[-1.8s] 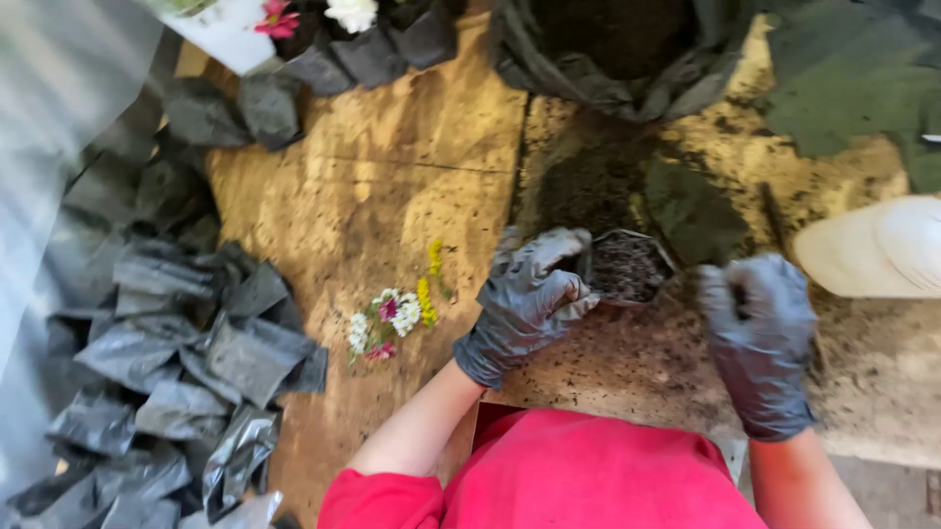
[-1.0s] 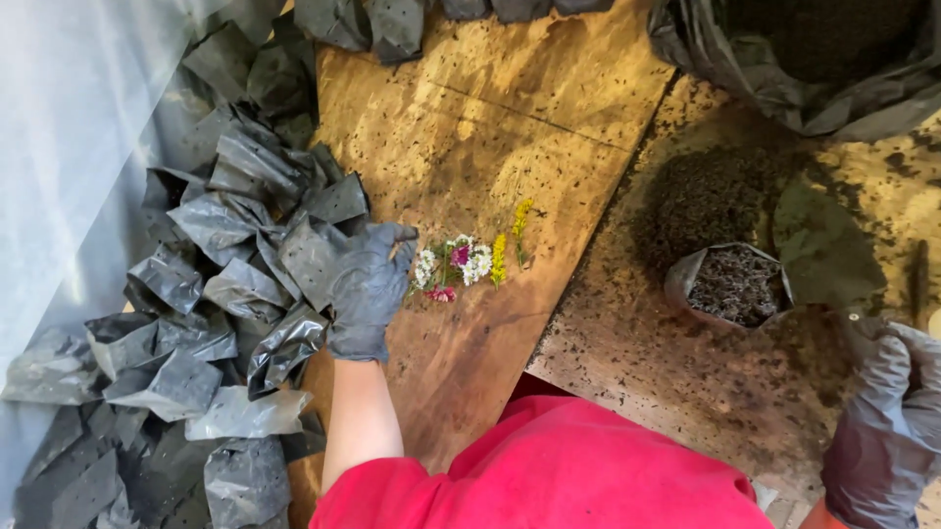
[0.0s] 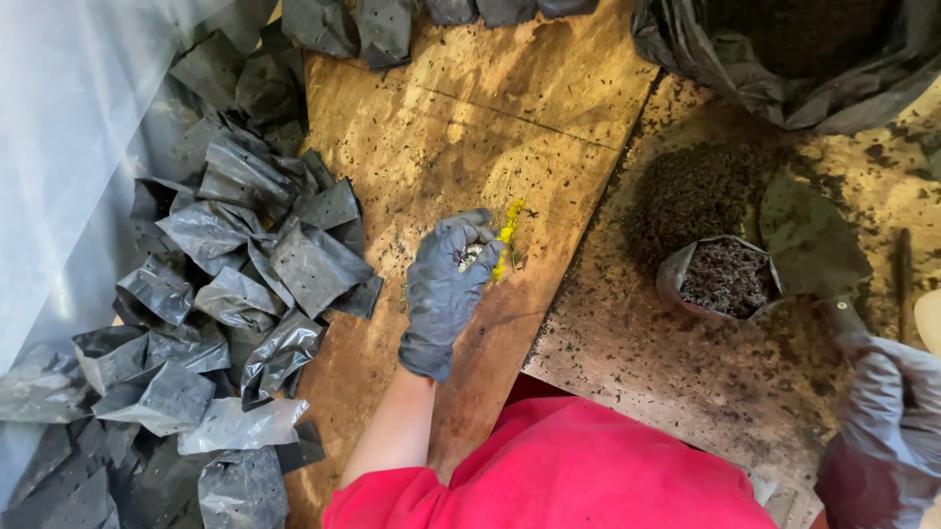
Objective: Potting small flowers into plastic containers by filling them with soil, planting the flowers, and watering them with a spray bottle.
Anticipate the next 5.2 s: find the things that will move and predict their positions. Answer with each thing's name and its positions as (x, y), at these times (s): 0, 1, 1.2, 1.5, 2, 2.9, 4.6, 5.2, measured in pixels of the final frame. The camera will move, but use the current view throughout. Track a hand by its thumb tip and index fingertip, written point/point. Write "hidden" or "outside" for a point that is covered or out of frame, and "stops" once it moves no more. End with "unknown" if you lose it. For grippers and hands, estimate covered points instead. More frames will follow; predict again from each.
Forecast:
yellow flower sprig: (503, 247) (768, 266) (759, 270) (753, 269) (737, 264) stops
white spray bottle with red trigger: (931, 320) (931, 320) (931, 320) (931, 320) (931, 320) (931, 320) hidden (861, 462)
left hand: (498, 241)/(493, 245) (662, 221)/(672, 203) (684, 225)/(662, 198) (682, 226)/(667, 208) (678, 234)/(689, 214) (683, 265)/(703, 212) (602, 218)/(633, 208) (609, 225)/(639, 221)
right hand: (902, 369)/(883, 355) (747, 265)/(763, 246) (736, 271)/(749, 249) (733, 267)/(746, 241) (726, 280)/(737, 249) (756, 316)/(783, 267) unknown

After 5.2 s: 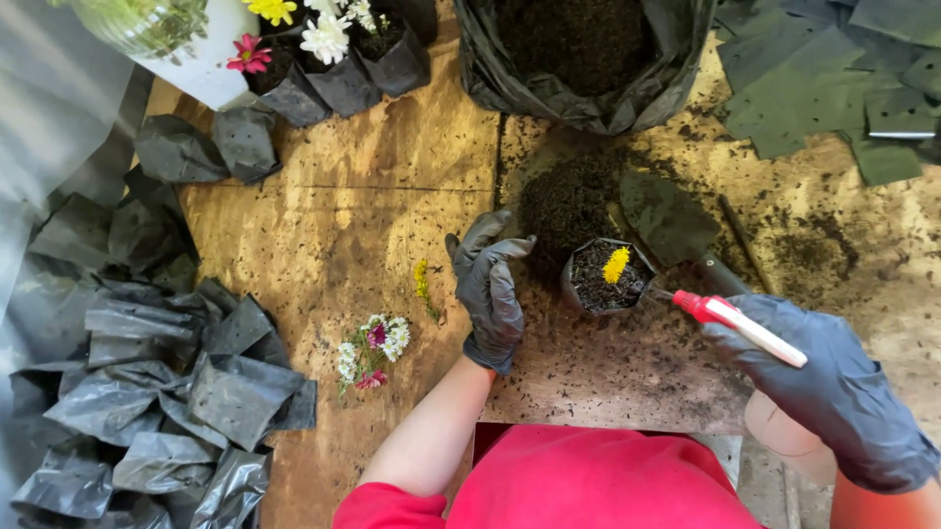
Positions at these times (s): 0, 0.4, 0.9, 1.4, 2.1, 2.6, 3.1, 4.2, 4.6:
soil-filled black plastic pot: (606, 278) (606, 278) (606, 278) (606, 278) (606, 278) (606, 278) (611, 277) (324, 157) (270, 133)
yellow flower sprig: (616, 264) (616, 264) (616, 264) (616, 264) (616, 264) (616, 264) (620, 263) (298, 129) (234, 98)
white spray bottle with red trigger: (782, 397) (775, 404) (761, 407) (776, 406) (807, 318) (820, 281) (917, 254) stops
small black plastic planting bag: (246, 144) (246, 144) (246, 144) (246, 144) (246, 144) (246, 144) (246, 144) (246, 144) (221, 134)
small black plastic planting bag: (179, 150) (179, 150) (179, 150) (179, 150) (179, 150) (179, 150) (179, 150) (179, 150) (142, 152)
left hand: (499, 266)/(527, 252) (499, 265)/(529, 252) (500, 264)/(530, 251) (496, 263)/(526, 249) (497, 263)/(526, 251) (505, 258)/(531, 246) (595, 326)/(567, 242) (325, 179)/(320, 163) (253, 161)/(243, 138)
right hand: (723, 345)/(717, 301) (705, 358)/(701, 313) (682, 363)/(679, 321) (704, 358)/(701, 314) unknown

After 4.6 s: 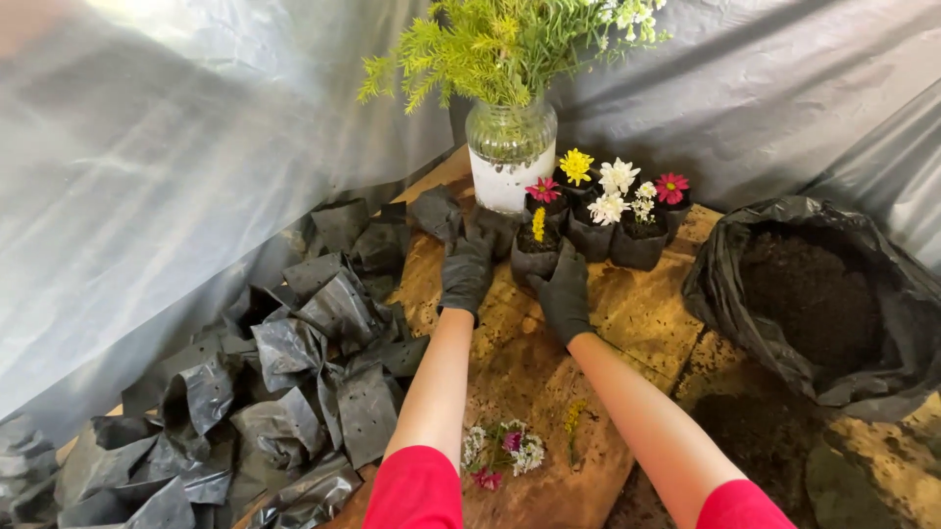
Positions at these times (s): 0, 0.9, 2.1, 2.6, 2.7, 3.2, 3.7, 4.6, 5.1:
soil-filled black plastic pot: (537, 253) (581, 272) stops
yellow flower sprig: (538, 223) (588, 241) stops
dark garden trowel: (856, 500) (856, 500) outside (891, 429) (878, 414) (825, 354) (917, 377) outside outside
small black plastic planting bag: (493, 231) (479, 271) stops
small black plastic planting bag: (435, 212) (470, 230) stops
left hand: (489, 255)/(493, 237) (667, 419)/(664, 381) (774, 384)/(780, 369) (782, 383)/(788, 372) (785, 383)/(789, 370) (801, 388)/(799, 365) (799, 392)/(798, 380) (842, 436)/(861, 462) (837, 427)/(861, 417)

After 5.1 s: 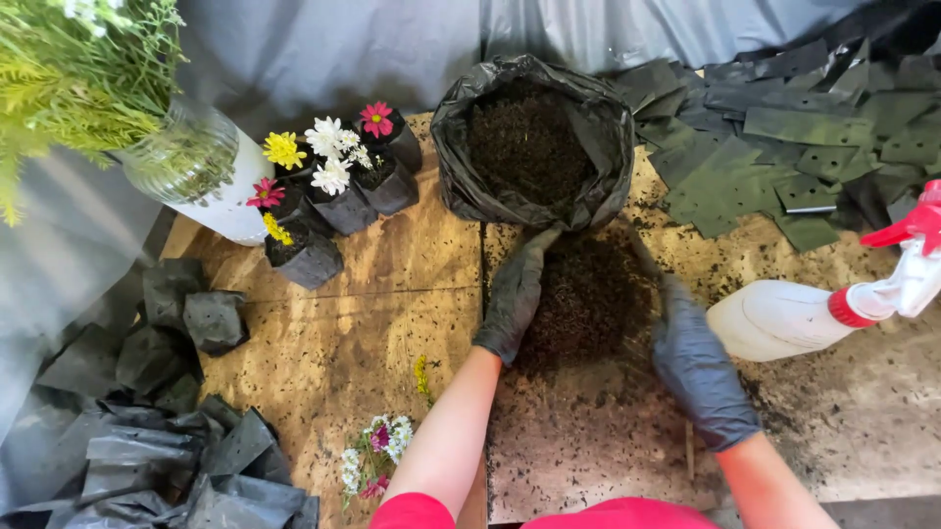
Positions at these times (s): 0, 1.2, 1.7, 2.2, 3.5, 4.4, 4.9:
dark garden trowel: (644, 264) (658, 311) (622, 300) (625, 278) (606, 301) (637, 301) (568, 315)
left hand: (537, 243)/(556, 221) (602, 169)/(564, 162) (525, 234)/(539, 232) (552, 242)/(548, 225) (535, 284)/(525, 253) (577, 246)/(587, 239) (508, 279)/(525, 244)
right hand: (650, 325)/(665, 272) (679, 372)/(683, 328) (658, 345)/(637, 319) (642, 303)/(643, 282) (627, 366)/(619, 326) (651, 352)/(642, 321) (606, 371)/(588, 341)

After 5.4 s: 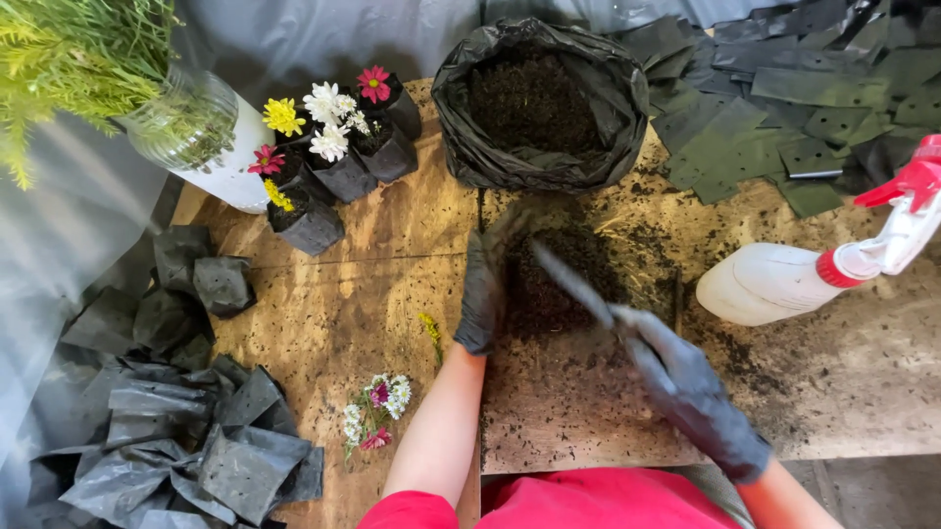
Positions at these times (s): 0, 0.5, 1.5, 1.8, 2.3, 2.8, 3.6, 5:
dark garden trowel: (579, 289) (557, 321) (595, 280) (568, 338) (654, 306) (580, 279) (572, 310) (632, 252)
left hand: (469, 233)/(512, 203) (442, 229)/(484, 198) (479, 234)/(515, 211) (463, 234)/(506, 208) (494, 238)/(516, 208) (505, 242)/(524, 213) (476, 235)/(524, 213) (478, 235)/(500, 209)
right hand: (631, 343)/(609, 320) (605, 367)/(594, 354) (628, 344)/(615, 312) (638, 386)/(587, 363) (670, 351)/(659, 330) (616, 338)/(604, 306) (641, 349)/(619, 313) (643, 299)/(640, 266)

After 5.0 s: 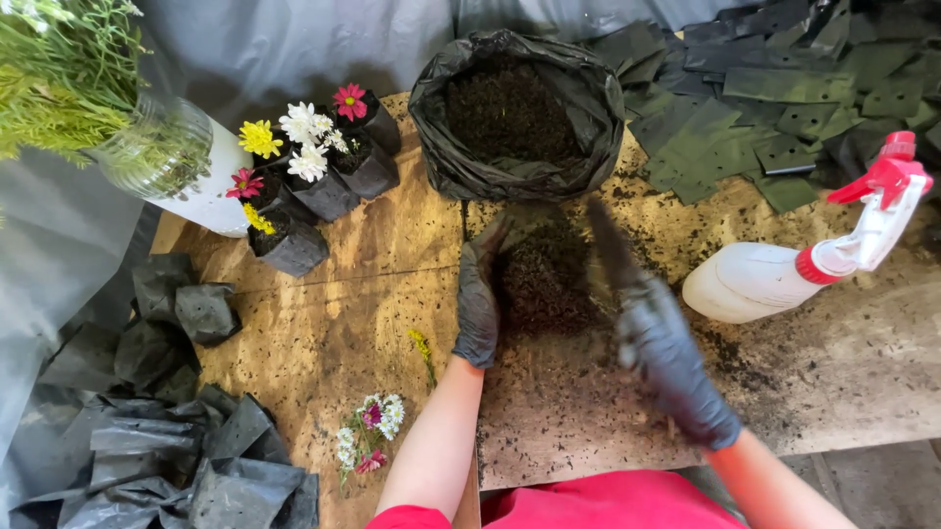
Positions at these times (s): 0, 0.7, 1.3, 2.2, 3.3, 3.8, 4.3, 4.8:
dark garden trowel: (615, 256) (577, 266) (561, 277) (526, 147) (580, 259) (595, 279) (625, 253) (595, 274)
left hand: (463, 245)/(483, 218) (463, 241)/(485, 217) (518, 260)/(518, 219) (479, 239)/(514, 214) (482, 241)/(498, 209) (520, 270)/(505, 246) (530, 217)/(547, 203) (548, 239)/(550, 240)
right hand: (628, 303)/(624, 269) (610, 315)/(600, 280) (599, 331)/(585, 298) (533, 157)/(546, 166) (622, 279)/(604, 281) (625, 323)/(611, 306) (644, 289)/(637, 276) (627, 325)/(619, 298)

